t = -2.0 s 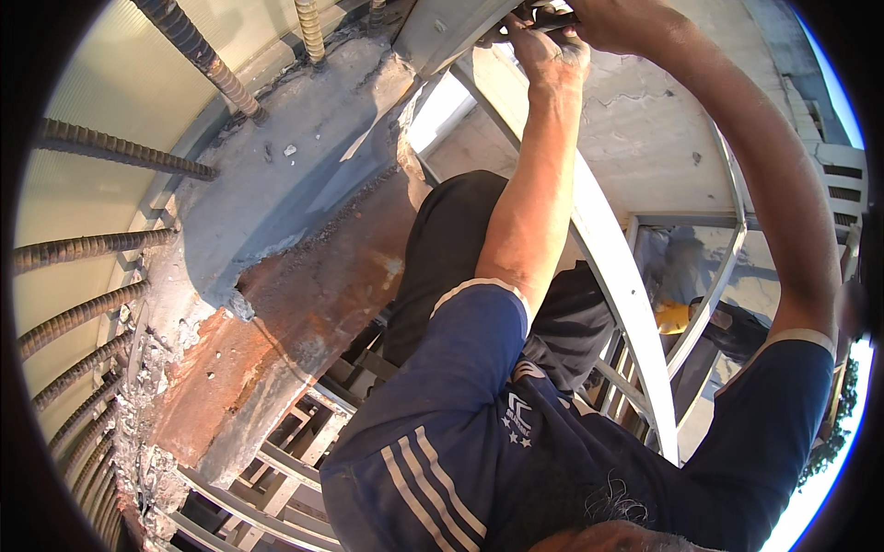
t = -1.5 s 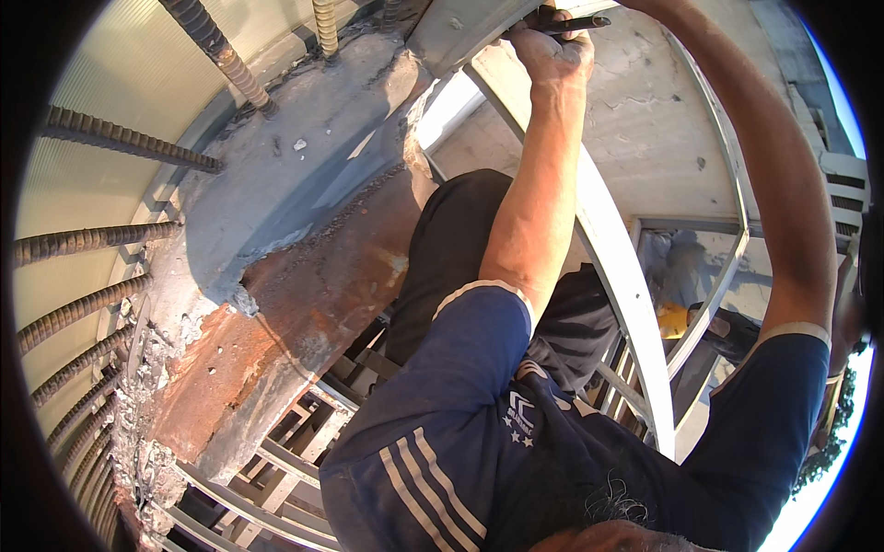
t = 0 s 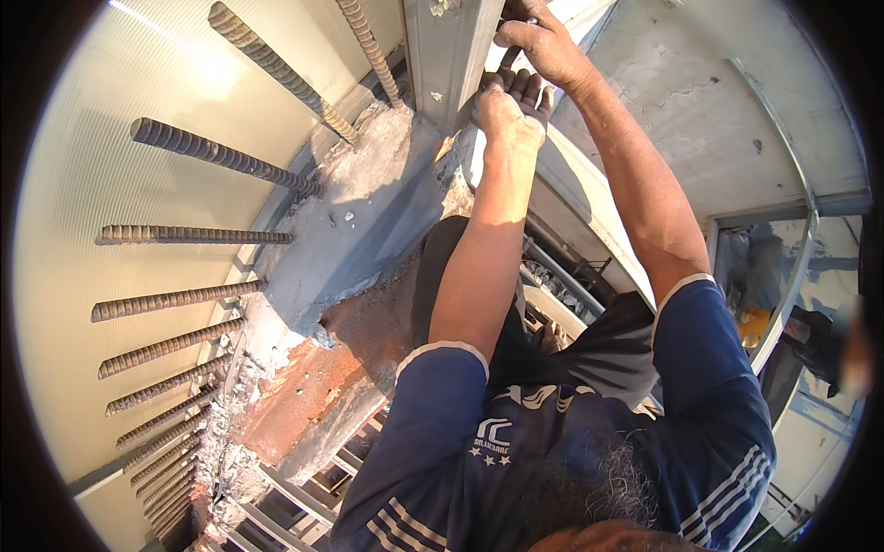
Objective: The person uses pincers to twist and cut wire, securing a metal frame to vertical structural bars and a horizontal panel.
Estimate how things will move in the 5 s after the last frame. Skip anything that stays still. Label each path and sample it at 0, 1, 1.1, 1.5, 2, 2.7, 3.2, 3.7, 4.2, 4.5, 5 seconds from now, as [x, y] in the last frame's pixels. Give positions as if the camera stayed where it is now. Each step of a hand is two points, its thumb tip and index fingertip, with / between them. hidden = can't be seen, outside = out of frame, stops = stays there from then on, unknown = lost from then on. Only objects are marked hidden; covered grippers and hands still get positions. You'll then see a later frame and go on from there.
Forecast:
black metal pincers: [514, 50] [535, 60] [554, 85] [613, 222] [602, 270] [618, 313] [582, 304] [576, 289] [577, 289] [575, 278] [580, 295]
left hand: [486, 72]/[508, 65] [381, 8]/[332, 4] outside unknown
right hand: [486, 30]/outside [544, 50]/[552, 12] [560, 84]/[563, 43] [608, 248]/[613, 208] [606, 283]/[607, 259] [627, 313]/[619, 292] [626, 269]/[613, 266] [630, 263]/[616, 256] [642, 267]/[629, 266] [642, 258]/[633, 265] [637, 272]/[623, 273]

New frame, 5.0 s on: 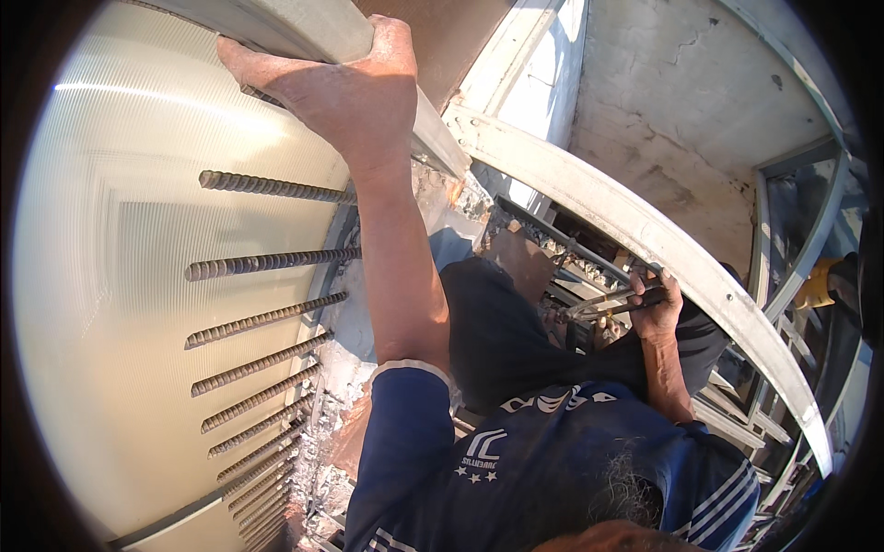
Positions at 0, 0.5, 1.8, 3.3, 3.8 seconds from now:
black metal pincers: [615, 299] [620, 289] hidden [624, 353] [601, 390]
left hand: [387, 18]/[230, 33] [372, 15]/[236, 47] [359, 7]/[200, 37] outside/[218, 11] [307, 20]/[215, 30]
right hand: [668, 270]/[656, 271] [652, 256]/[637, 250] [631, 340]/[625, 333] [614, 372]/[614, 361] [596, 393]/[594, 385]

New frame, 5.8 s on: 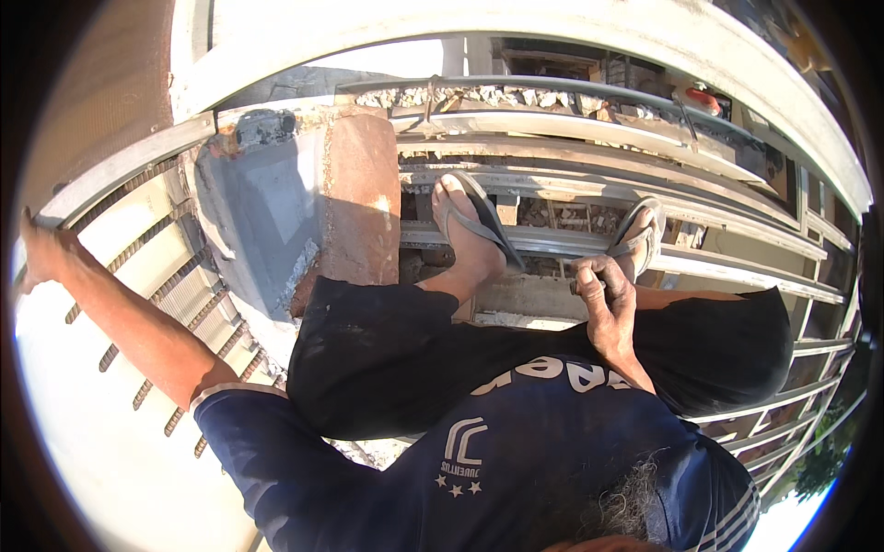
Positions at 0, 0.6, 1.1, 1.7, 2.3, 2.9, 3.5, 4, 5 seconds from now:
black metal pincers: [591, 280] [582, 294] [723, 339] [587, 301] [561, 290] hidden outside outside outside
right hand: [582, 272]/[574, 273] [588, 273]/[582, 271] [705, 310]/[730, 266] [558, 229]/[554, 240] [532, 282]/[538, 293] [776, 52]/[790, 92] outside [646, 5]/outside outside

